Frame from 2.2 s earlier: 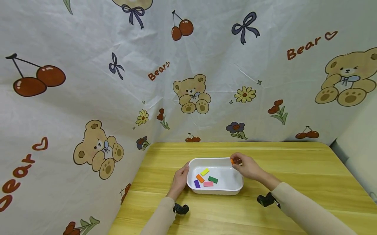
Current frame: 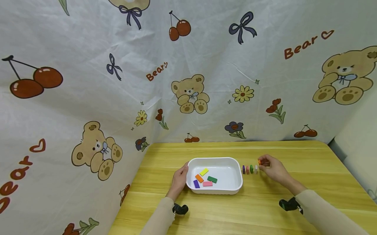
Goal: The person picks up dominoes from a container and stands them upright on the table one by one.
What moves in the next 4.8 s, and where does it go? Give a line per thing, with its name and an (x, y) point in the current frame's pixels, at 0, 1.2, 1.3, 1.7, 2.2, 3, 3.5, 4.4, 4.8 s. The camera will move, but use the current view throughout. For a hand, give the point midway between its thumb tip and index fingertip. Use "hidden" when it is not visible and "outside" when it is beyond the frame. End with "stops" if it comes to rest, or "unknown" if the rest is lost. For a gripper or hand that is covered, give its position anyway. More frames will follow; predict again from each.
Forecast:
right hand: (262, 164) (263, 169) (263, 169) (263, 169) (263, 169) (263, 169) (264, 167) (253, 166) (245, 165)

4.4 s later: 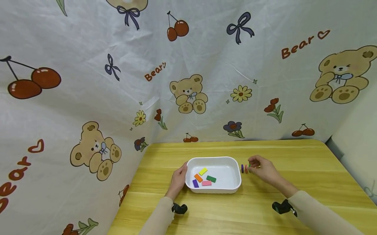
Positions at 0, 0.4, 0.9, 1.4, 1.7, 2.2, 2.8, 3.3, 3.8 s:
right hand: (252, 165) (243, 165) (233, 165) (226, 167) (221, 169) (217, 170) (213, 174) (212, 176) (213, 178)

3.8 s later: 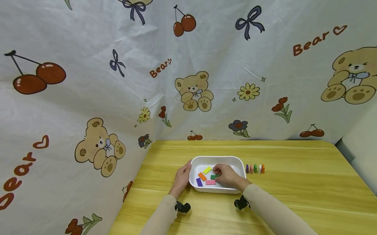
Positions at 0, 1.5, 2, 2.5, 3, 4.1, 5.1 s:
green domino: (214, 177) (215, 175) (215, 172) (216, 169) (219, 169) (228, 168) (237, 167)
right hand: (217, 178) (217, 177) (216, 175) (217, 171) (219, 171) (229, 171) (238, 170)

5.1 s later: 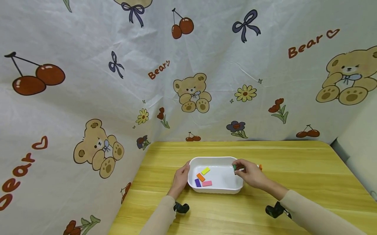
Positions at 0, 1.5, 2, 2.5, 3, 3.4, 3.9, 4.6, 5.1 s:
green domino: (235, 167) (247, 175) (247, 177) stops
right hand: (236, 170) (249, 177) (249, 179) (249, 178) (249, 179) (249, 178) (249, 172) (237, 168) (226, 171)

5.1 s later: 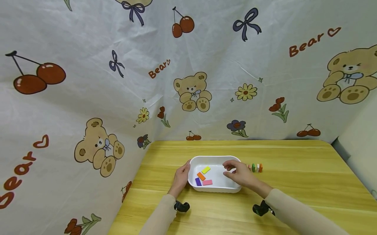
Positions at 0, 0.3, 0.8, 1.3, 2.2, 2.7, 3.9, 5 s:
pink domino: (207, 182) (207, 182) (207, 182) (207, 182) (206, 183) (206, 182) (206, 176) (212, 171)
right hand: (226, 170) (221, 171) (213, 175) (210, 179) (207, 182) (209, 184) (207, 176) (214, 175)

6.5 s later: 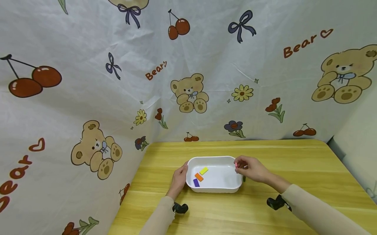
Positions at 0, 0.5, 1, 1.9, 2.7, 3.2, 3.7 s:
pink domino: (237, 165) (244, 166) (248, 168) (249, 174) stops
right hand: (238, 169) (245, 169) (249, 171) (251, 177) stops

